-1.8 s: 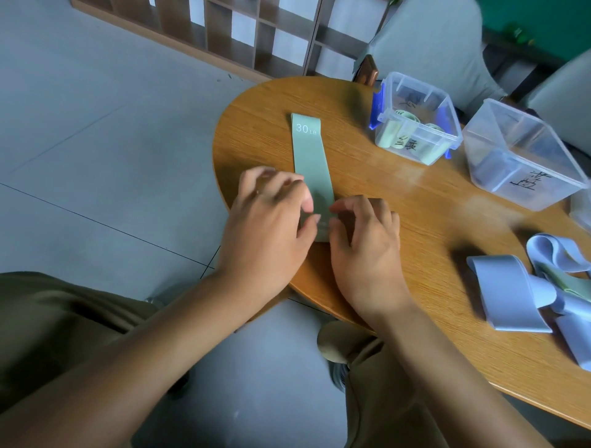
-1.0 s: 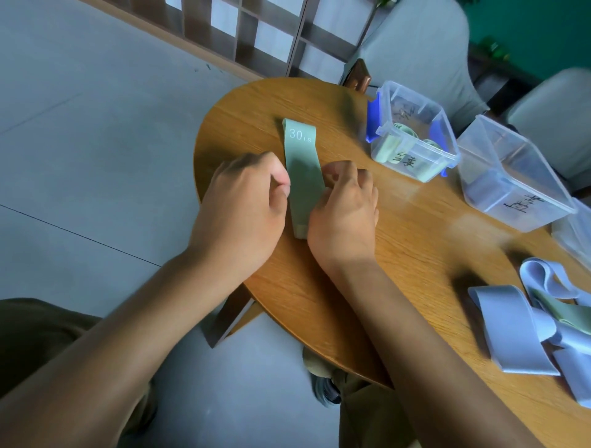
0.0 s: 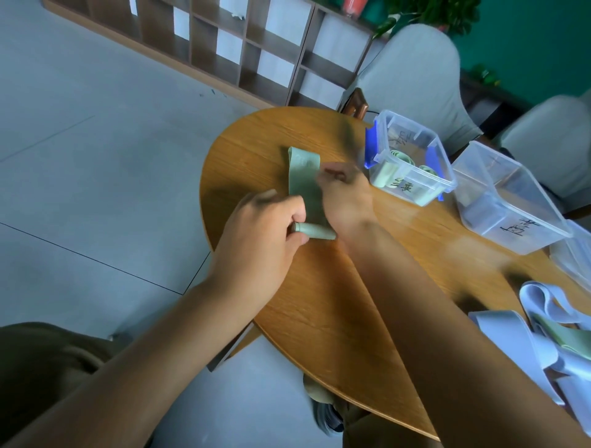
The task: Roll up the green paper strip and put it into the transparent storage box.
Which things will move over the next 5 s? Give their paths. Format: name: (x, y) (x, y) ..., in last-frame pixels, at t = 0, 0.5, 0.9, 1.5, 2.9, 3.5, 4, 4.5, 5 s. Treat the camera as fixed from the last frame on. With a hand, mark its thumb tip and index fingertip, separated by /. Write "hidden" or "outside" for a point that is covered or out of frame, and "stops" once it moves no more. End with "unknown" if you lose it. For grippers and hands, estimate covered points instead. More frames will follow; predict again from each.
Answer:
green 30 lb band: (307, 196) (310, 198) (314, 197) (317, 197) (315, 200) (313, 194) (309, 186) (309, 180) (306, 210)
left hand: (308, 234)/(300, 222) (304, 238)/(300, 225) (310, 235)/(308, 218) (299, 246)/(301, 200) (295, 259)/(304, 231) (282, 242)/(291, 204) (275, 223)/(278, 187) (275, 215)/(278, 178) (299, 238)/(298, 218)
right hand: (324, 174)/(320, 166) (332, 251)/(338, 225) (335, 252)/(341, 224) (345, 255)/(348, 225) (320, 264)/(321, 227) (306, 265)/(311, 223) (299, 228)/(310, 194) (318, 213)/(310, 188) (312, 244)/(315, 200)

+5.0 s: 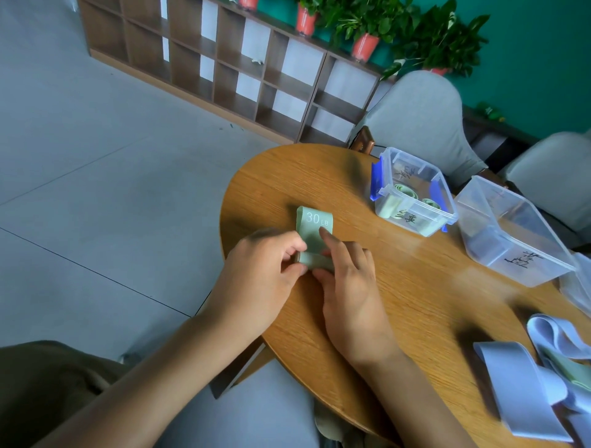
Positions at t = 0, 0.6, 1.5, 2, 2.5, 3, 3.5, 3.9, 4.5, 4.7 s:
green 30 lb band: (314, 239) (317, 244) (316, 242) (314, 238) (317, 228) (315, 222) (312, 215) (314, 208) (309, 210) (290, 209)
left hand: (308, 265)/(307, 247) (300, 262)/(304, 234) (292, 270)/(304, 237) (290, 253)/(304, 229) (288, 264)/(303, 228) (286, 254)/(285, 221) (282, 250)/(283, 225) (283, 249)/(286, 231) (298, 220)/(281, 194) (295, 210)/(280, 187)
right hand: (320, 271)/(323, 230) (343, 279)/(347, 254) (338, 286)/(334, 262) (322, 281)/(324, 248) (320, 260)/(327, 230) (314, 262)/(312, 230) (309, 228)/(318, 200) (309, 218)/(324, 188) (318, 212)/(314, 190) (300, 211)/(294, 193)

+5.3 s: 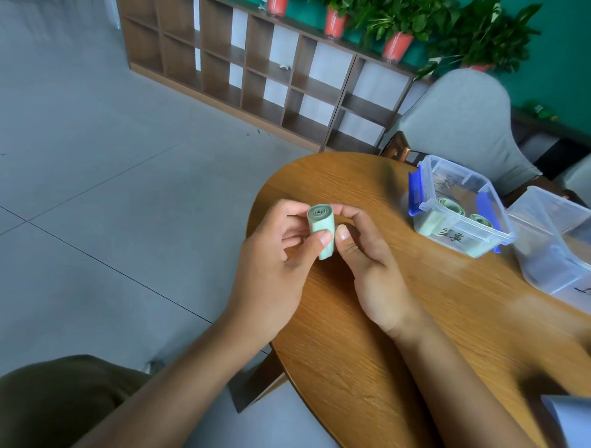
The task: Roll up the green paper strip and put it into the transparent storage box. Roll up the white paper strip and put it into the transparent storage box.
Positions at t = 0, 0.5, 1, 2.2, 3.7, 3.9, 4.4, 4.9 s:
green 30 lb band: (322, 230) (323, 232) (369, 252) (488, 208) (465, 227) (465, 228) (452, 233) (452, 233)
left hand: (327, 233)/(320, 213) (334, 240)/(327, 218) (376, 257)/(376, 238) (398, 283)/(397, 265) (397, 279)/(395, 265) (397, 280)/(395, 265) (397, 281)/(395, 267) (417, 292)/(413, 279)
right hand: (337, 226)/(324, 211) (343, 227)/(332, 218) (398, 246)/(379, 233) (504, 184)/(512, 206) (458, 219)/(465, 215) (460, 216)/(466, 211) (504, 180)/(511, 186) (556, 184)/(546, 203)

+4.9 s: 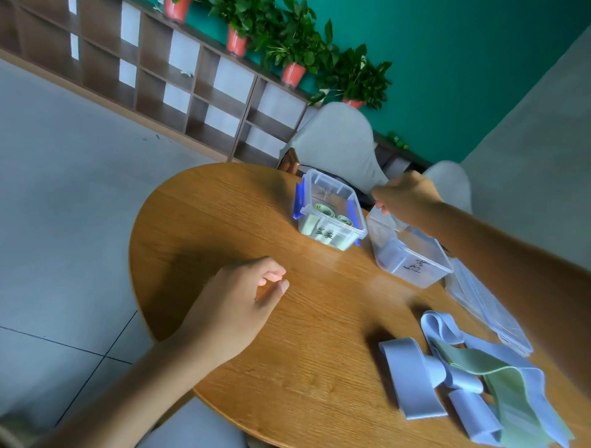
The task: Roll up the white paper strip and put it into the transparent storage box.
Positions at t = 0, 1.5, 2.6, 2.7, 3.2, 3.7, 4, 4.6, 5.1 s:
pale blue-white band: (413, 377) (380, 314) (293, 310) (295, 312) (301, 335) (312, 353) (312, 351) (311, 340) (314, 341)
left hand: (287, 277)/(288, 268) (298, 298)/(301, 309) (266, 251)/(266, 211) (262, 249)/(261, 208) (253, 277)/(255, 263) (290, 433)/(292, 425) (293, 440)/(297, 439) (287, 420)/(283, 429) (287, 413)/(290, 411)
right hand: (382, 193)/(378, 207) (383, 276)/(382, 266) (317, 358)/(325, 322) (320, 369)/(328, 328) (328, 403)/(335, 370) (316, 430)/(320, 417) (313, 431)/(321, 424) (311, 417)/(316, 421) (315, 405)/(325, 406)

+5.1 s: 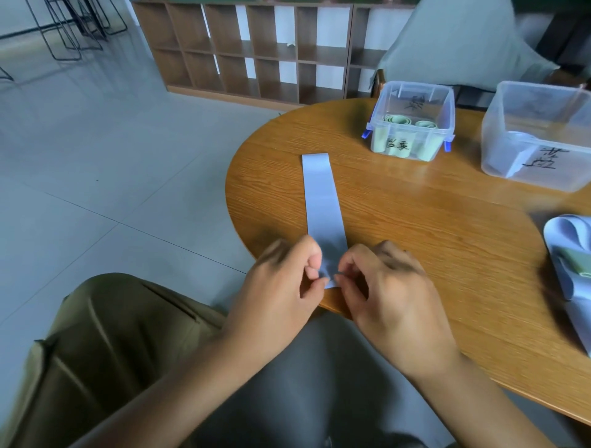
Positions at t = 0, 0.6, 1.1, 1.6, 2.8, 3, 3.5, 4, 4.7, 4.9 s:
pale blue-white band: (324, 217) (321, 215) (320, 206) (317, 179) (323, 192) (340, 205) (370, 222) (394, 231) stops
left hand: (320, 280)/(311, 272) (323, 276)/(315, 284) (316, 253)/(313, 246) (305, 198)/(309, 182) (317, 222)/(322, 213) (328, 237)/(334, 225) (345, 259)/(359, 243) (375, 267)/(384, 246) (356, 281)/(373, 234) (360, 289)/(388, 255)
right hand: (346, 279)/(351, 277) (348, 283)/(348, 284) (340, 250)/(340, 244) (339, 204)/(335, 193) (360, 171)/(351, 171) (386, 209)/(374, 203) (425, 272)/(413, 268) (430, 289)/(423, 273) (414, 302)/(403, 277) (418, 295)/(405, 262)

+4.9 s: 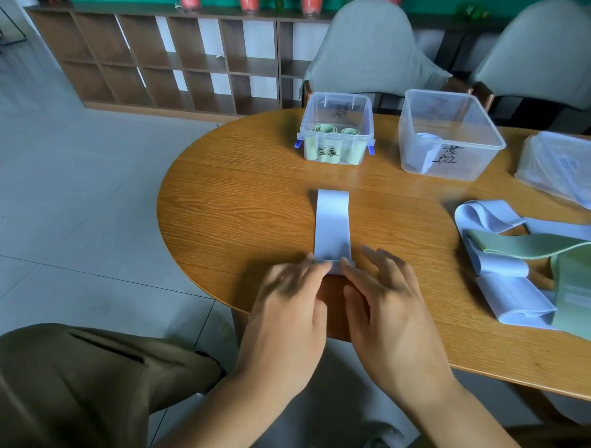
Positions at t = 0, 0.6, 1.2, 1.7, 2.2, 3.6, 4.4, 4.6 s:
pale blue-white band: (332, 233) (333, 220) (334, 211) (335, 204) (335, 201) (343, 225) (337, 213) (337, 212)
left hand: (306, 298)/(328, 260) (320, 258)/(331, 216) (326, 249)/(330, 224) (329, 225)/(330, 194) (321, 213)/(332, 190) (339, 244)/(332, 209) (339, 222)/(332, 197) (336, 219)/(330, 204)
right hand: (360, 293)/(344, 264) (342, 276)/(344, 238) (339, 243)/(342, 206) (351, 241)/(380, 200) (354, 240)/(369, 205) (367, 256)/(365, 222) (367, 244)/(367, 225) (367, 245)/(364, 227)

